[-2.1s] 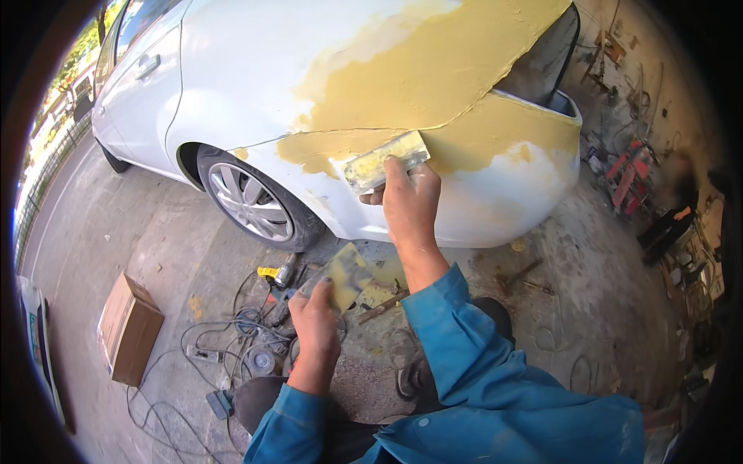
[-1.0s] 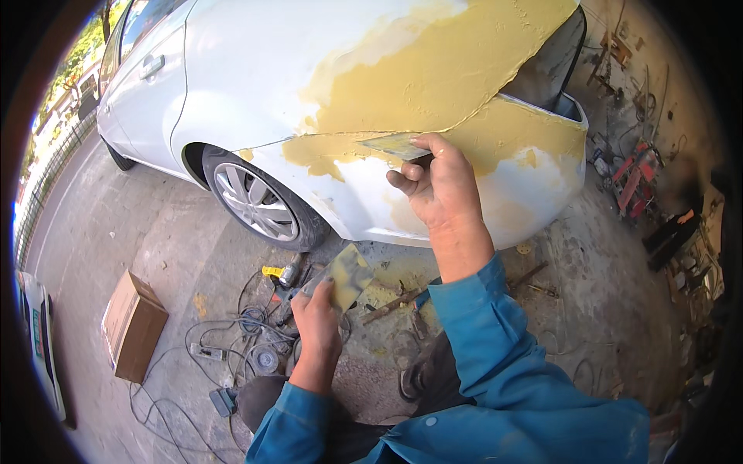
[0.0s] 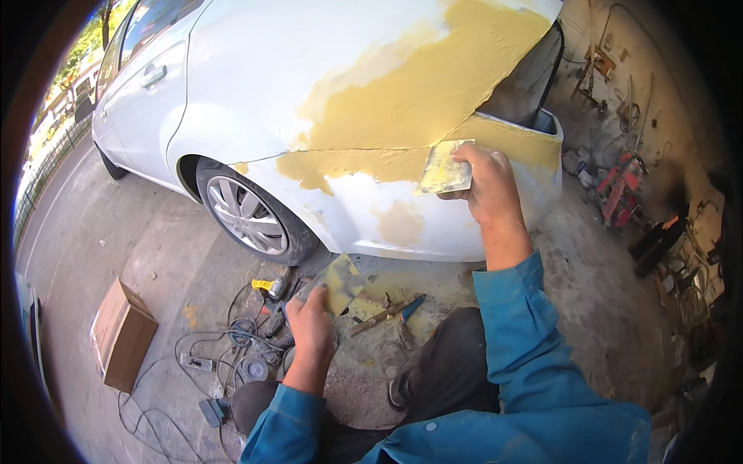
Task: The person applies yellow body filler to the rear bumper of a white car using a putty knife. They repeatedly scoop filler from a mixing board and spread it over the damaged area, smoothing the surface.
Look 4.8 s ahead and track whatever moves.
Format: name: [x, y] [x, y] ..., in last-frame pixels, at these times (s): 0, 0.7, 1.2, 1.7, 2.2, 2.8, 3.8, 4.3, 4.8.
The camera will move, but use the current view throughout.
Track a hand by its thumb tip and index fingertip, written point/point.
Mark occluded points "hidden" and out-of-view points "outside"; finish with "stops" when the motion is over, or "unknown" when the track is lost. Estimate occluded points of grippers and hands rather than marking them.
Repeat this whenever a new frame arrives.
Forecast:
metal putty scraper coated in yellow filler: [447, 167] [488, 138] [502, 108] [557, 74] [395, 264] [404, 282] [504, 129] [493, 124] [509, 94]
flat metal mixing plate with filler smears: [336, 285] [338, 285] [340, 285] [338, 283] [341, 281] [327, 266] [332, 276] [334, 279] [340, 279]
left hand: [320, 286]/[331, 289] [322, 285]/[332, 288] [323, 283]/[334, 288] [320, 284]/[329, 285] [319, 282]/[330, 269] [310, 278]/[321, 266] [320, 280]/[327, 282] [324, 279]/[330, 280] [328, 280]/[334, 280]
right hand: [460, 146]/[443, 153] [497, 111]/[487, 122] [514, 84]/[504, 94] [575, 69]/[563, 67] [400, 268]/[395, 248] [409, 281]/[401, 266] [517, 119]/[507, 116] [508, 109]/[497, 109] [525, 63]/[505, 68]

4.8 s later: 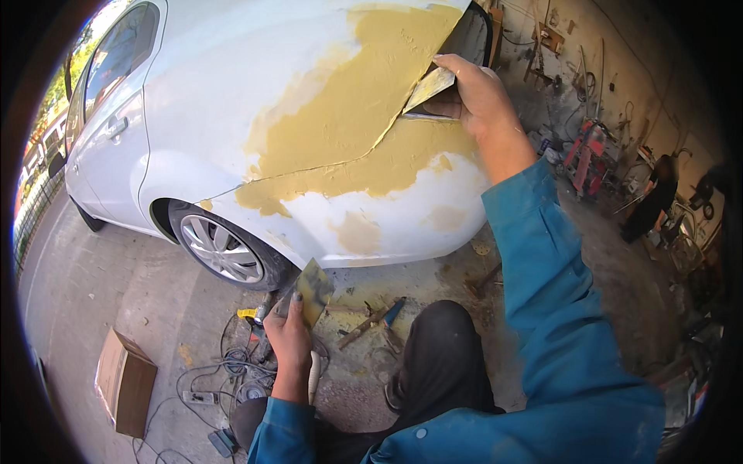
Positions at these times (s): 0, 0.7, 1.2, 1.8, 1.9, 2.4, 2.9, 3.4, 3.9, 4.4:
metal putty scraper coated in yellow filler: [430, 89] [455, 102] [423, 93] [485, 54] [453, 127] [326, 289] [300, 223] [275, 217] [261, 211] [269, 203]
flat metal mixing plate with filler smears: [308, 293] [308, 295] [306, 295] [306, 295] [303, 292] [286, 295] [280, 294] [276, 294] [266, 292] [265, 292]
left hand: [297, 296]/[303, 295] [298, 296]/[303, 295] [297, 297]/[303, 295] [294, 295]/[301, 294] [286, 296]/[295, 289] [267, 301]/[276, 288] [262, 299]/[268, 287] [259, 301]/[267, 289] [250, 303]/[257, 289] [249, 302]/[256, 287]
right hand: [437, 56]/[423, 65] [465, 81]/[456, 90] [433, 65]/[421, 75] [498, 37]/[486, 36] [471, 111]/[457, 114] [327, 295]/[328, 290] [303, 224]/[311, 225] [278, 205]/[288, 216] [267, 194]/[270, 212] [274, 186]/[275, 197]

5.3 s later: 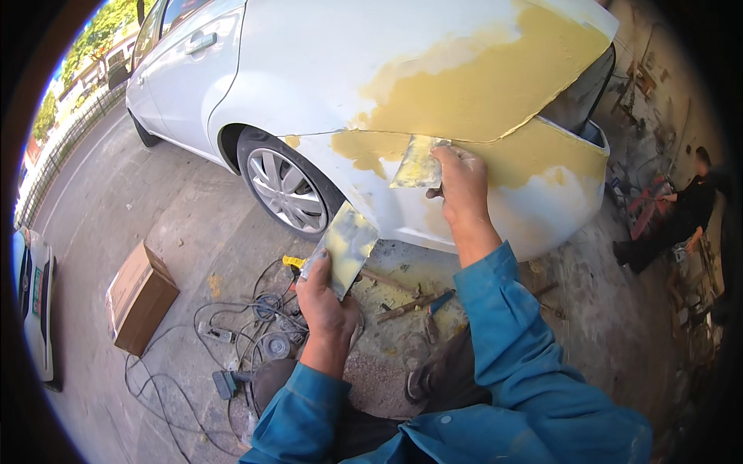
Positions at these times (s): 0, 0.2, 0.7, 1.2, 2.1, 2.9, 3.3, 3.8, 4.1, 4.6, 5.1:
metal putty scraper coated in yellow filler: [420, 162] [429, 163] [451, 166] [472, 171] [509, 168] [531, 154] [549, 138] [480, 207] [487, 190] [486, 175] [439, 171]
right hand: [434, 147]/[428, 155] [445, 146]/[441, 161] [468, 150]/[460, 161] [489, 153]/[480, 160] [523, 148]/[518, 163] [544, 132]/[539, 142] [567, 122]/[558, 131] [490, 202]/[494, 215] [490, 194]/[496, 192] [474, 191]/[484, 165] [421, 181]/[439, 155]

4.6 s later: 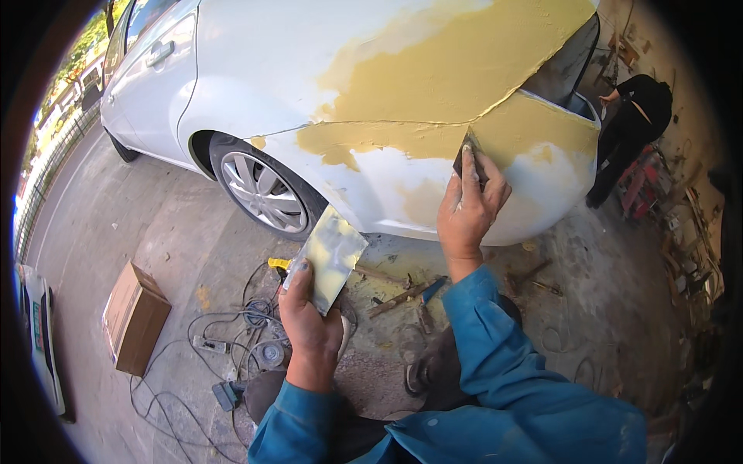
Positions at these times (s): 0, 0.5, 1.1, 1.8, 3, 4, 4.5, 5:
metal putty scraper coated in yellow filler: [468, 159] [416, 158] [446, 158] [439, 157] [352, 155] [340, 176] [366, 196] [386, 265]
flat metal mixing plate with filler smears: [327, 258] [328, 260] [323, 261] [320, 264] [307, 259] [301, 256] [314, 254] [335, 256]
left hand: [299, 265]/[311, 248] [300, 268]/[311, 253] [295, 269]/[307, 252] [289, 269]/[304, 255] [279, 267]/[294, 250] [273, 264]/[287, 249] [295, 262]/[303, 246] [313, 261]/[323, 250]
right hand: [456, 177]/[464, 148] [397, 171]/[414, 142] [437, 181]/[444, 154] [421, 174]/[432, 147] [339, 179]/[341, 150] [329, 194]/[325, 171] [384, 193]/[369, 186] [403, 278]/[388, 256]

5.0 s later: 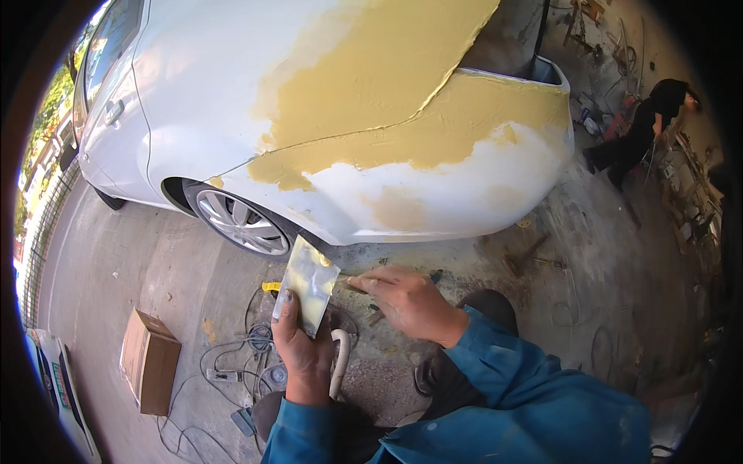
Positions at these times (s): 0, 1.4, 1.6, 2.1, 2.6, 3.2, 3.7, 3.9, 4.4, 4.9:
metal putty scraper coated in yellow filler: [358, 284] [370, 262] [493, 183] [494, 75] [498, 81] [566, 91] [527, 118] [518, 133] [511, 121] [499, 112]
flat metal mixing plate with filler smears: [306, 284] [325, 276] [310, 280] stops
left hand: [285, 294]/[295, 279] [301, 281]/[314, 266] [287, 287]/[299, 270] stops
right hand: [378, 294]/[357, 276] [393, 283]/[383, 262] [510, 185]/[511, 176] [546, 101]/[514, 78] [550, 111]/[524, 90] [590, 124]/[570, 96] [523, 144]/[502, 118] [516, 159]/[495, 135] [505, 146]/[486, 121] [493, 140]/[471, 110]

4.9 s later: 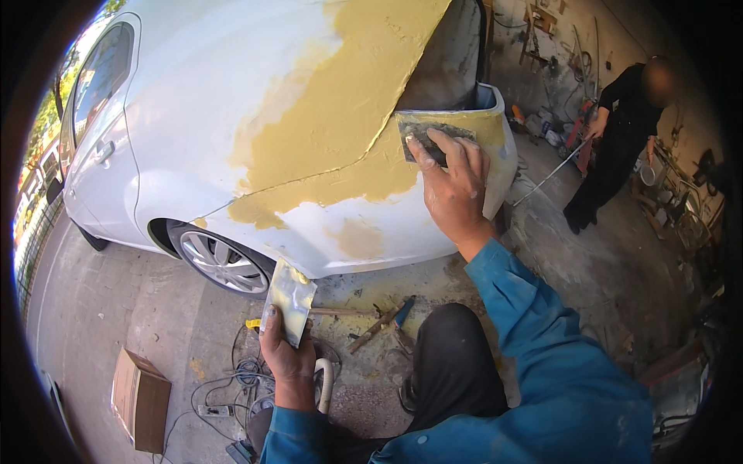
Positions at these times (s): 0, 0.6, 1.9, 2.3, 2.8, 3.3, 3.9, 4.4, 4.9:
metal putty scraper coated in yellow filler: [435, 142] [357, 261] [353, 301] [437, 160] [428, 142] [419, 159] [423, 146] [410, 171] [350, 289]
flat metal mixing plate with filler smears: [289, 302] [309, 297] [316, 298] [298, 298] [311, 300] [316, 299] [317, 301] [317, 301] [309, 299]
left hand: [268, 310]/[277, 297] [290, 307]/[298, 290] [319, 310]/[318, 299] [292, 304]/[300, 303] [301, 305]/[311, 309] [305, 302]/[315, 306] [307, 303]/[317, 307] [307, 302]/[317, 308] [288, 306]/[296, 291]
right hand: [434, 166]/[410, 143] [372, 266]/[360, 246] [361, 301]/[353, 293] [440, 185]/[431, 159] [418, 160]/[404, 139] [406, 180]/[392, 160] [410, 168]/[398, 144] [395, 189]/[384, 173] [352, 295]/[341, 277]

